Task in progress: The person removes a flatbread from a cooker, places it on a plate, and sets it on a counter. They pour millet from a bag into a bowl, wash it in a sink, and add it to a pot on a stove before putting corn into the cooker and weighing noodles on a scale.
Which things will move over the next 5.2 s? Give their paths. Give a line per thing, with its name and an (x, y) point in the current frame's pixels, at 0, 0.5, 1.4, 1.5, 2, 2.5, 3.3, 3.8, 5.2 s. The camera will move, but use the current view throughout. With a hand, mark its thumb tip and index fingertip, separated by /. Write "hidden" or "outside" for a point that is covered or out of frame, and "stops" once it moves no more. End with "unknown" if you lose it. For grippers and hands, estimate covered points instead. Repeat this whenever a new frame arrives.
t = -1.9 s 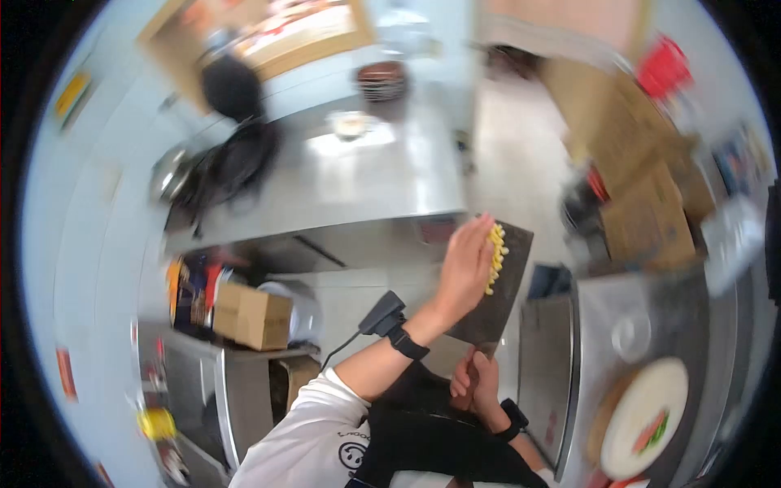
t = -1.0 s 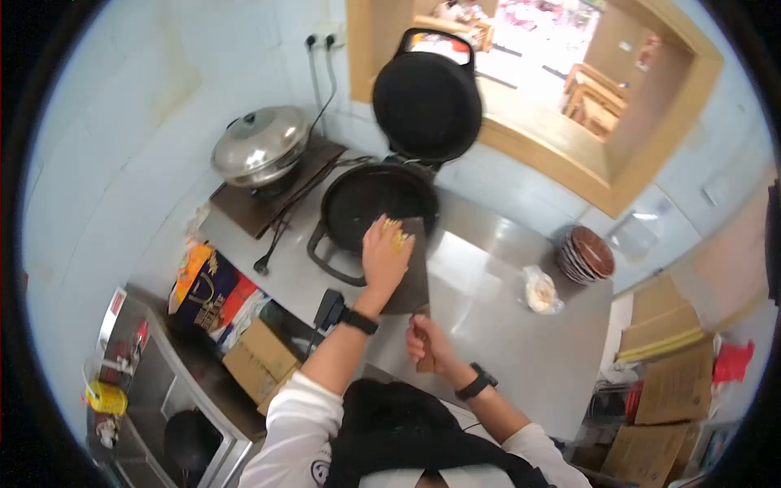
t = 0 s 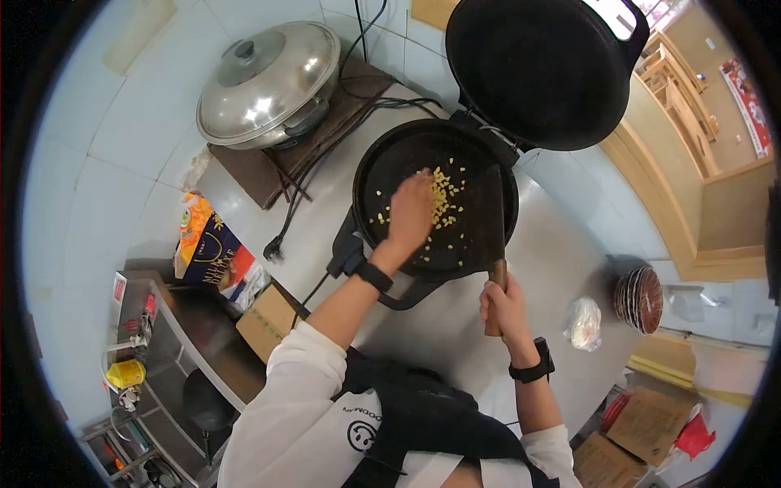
cleaver with wooden handle: (493, 232) (544, 259) (542, 264) (542, 264) (542, 264) (542, 264) (511, 480) outside outside
black electric cooker lid: (537, 67) (537, 67) (538, 72) (536, 74) (435, 195) (435, 218) stops
left hand: (433, 198)/(434, 181) (434, 217)/(432, 198) (374, 302)/(380, 296) (359, 321)/(366, 317) (369, 358)/(379, 356) (369, 376)/(381, 376) (450, 484)/(450, 481) outside outside
right hand: (490, 282)/(491, 285) (526, 306)/(528, 305) (639, 44)/(631, 40) (640, 41)/(633, 37) (422, 315)/(426, 290) (506, 302)/(523, 290) outside outside outside

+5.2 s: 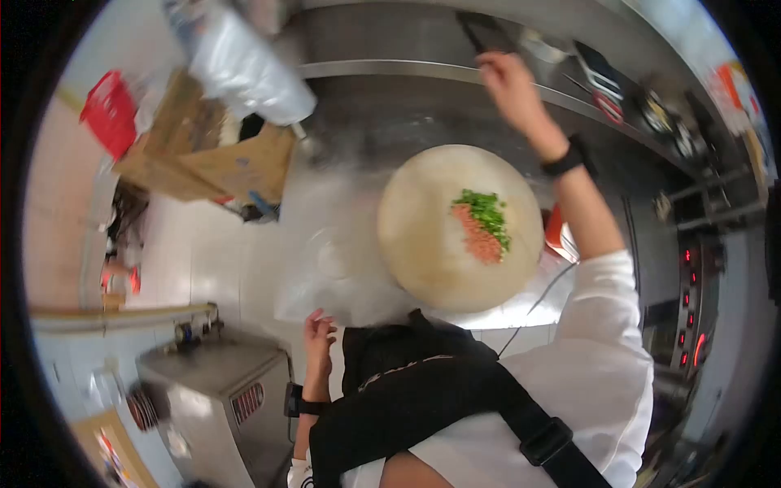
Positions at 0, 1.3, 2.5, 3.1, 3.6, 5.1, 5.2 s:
cleaver with wooden handle: (486, 37) (372, 16) stops
clear round plastic bowl: (339, 254) (617, 328) (622, 251) stops
stainless steel fridge door: hidden hidden hidden (554, 309) (556, 351) (577, 373) (576, 383)
left hand: (330, 319)/(326, 311) (606, 335)/(601, 323) (560, 334)/(556, 330) (538, 312)/(519, 319) (547, 380)/(530, 383) (571, 413)/(555, 406) (568, 412)/(548, 407)
right hand: (486, 76)/(486, 66) (641, 310)/(641, 305) (647, 282)/(646, 279) (645, 347)/(643, 345) (605, 342)/(600, 341) (595, 353)/(590, 353) (601, 365)/(596, 366)

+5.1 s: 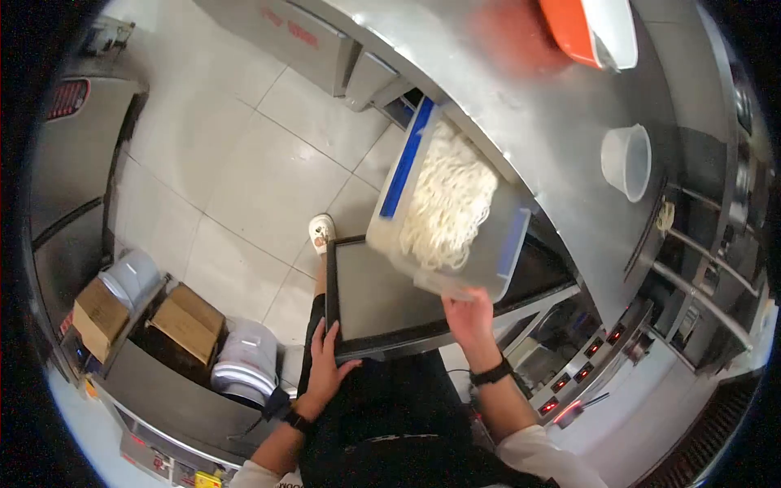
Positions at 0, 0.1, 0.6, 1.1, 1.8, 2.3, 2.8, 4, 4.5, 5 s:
clear round plastic bowl: (627, 161) (627, 161) (627, 161) (627, 161) (627, 161) (627, 161) (627, 161) outside outside outside
stainless steel fridge door: (421, 307) (409, 321) (499, 259) hidden hidden hidden hidden hidden (404, 438) (404, 438)
clear noodle box with blue clips: (449, 205) (436, 213) (367, 277) (489, 265) (545, 268) (567, 199) (630, 323) stops
left hand: (359, 363)/(339, 326) (356, 357)/(326, 317) (339, 313)/(338, 292) (238, 196)/(254, 187) (154, 275)/(163, 249) (190, 384)/(203, 375) outside outside outside outside
right hand: (473, 287)/(464, 279) (469, 320)/(457, 313) (464, 446)/(444, 425) outside (465, 485)/(468, 475) (461, 484)/(468, 462) outside outside outside outside

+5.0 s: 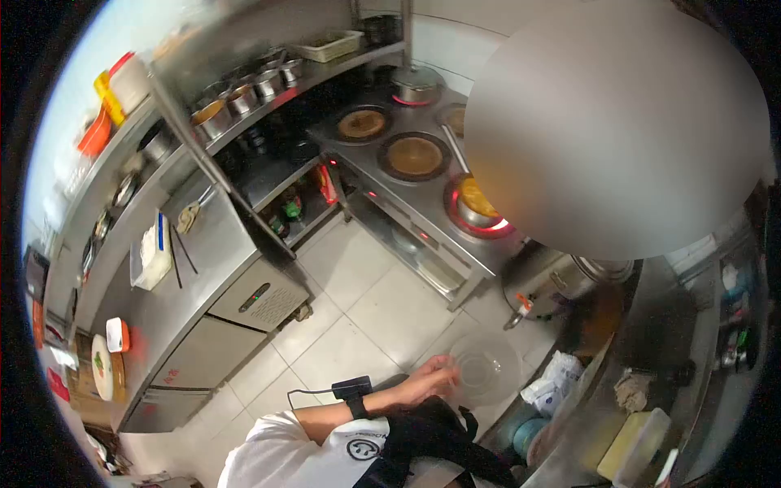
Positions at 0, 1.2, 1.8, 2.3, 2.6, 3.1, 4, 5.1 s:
clear round plastic bowl: (484, 366) (130, 339) (144, 310) stops
blue-topped digital kitchen scale: (668, 468) (144, 312) (150, 316) stops
handful of white noodles: hidden hidden hidden hidden hidden hidden (165, 261) (137, 224)
left hand: (441, 368)/(443, 360) (130, 354)/(138, 353) (139, 317)/(147, 321) (134, 317)/(144, 320) (140, 325)/(148, 327) (153, 327)/(151, 329) (148, 345)/(149, 345) (149, 352)/(148, 351)
right hand: (660, 481)/(669, 477) (159, 316)/(152, 317) (155, 318)/(151, 316) (158, 318)/(156, 317) (157, 317)/(157, 318) (152, 292)/(151, 293) (169, 261)/(162, 261) (130, 213)/(131, 212)

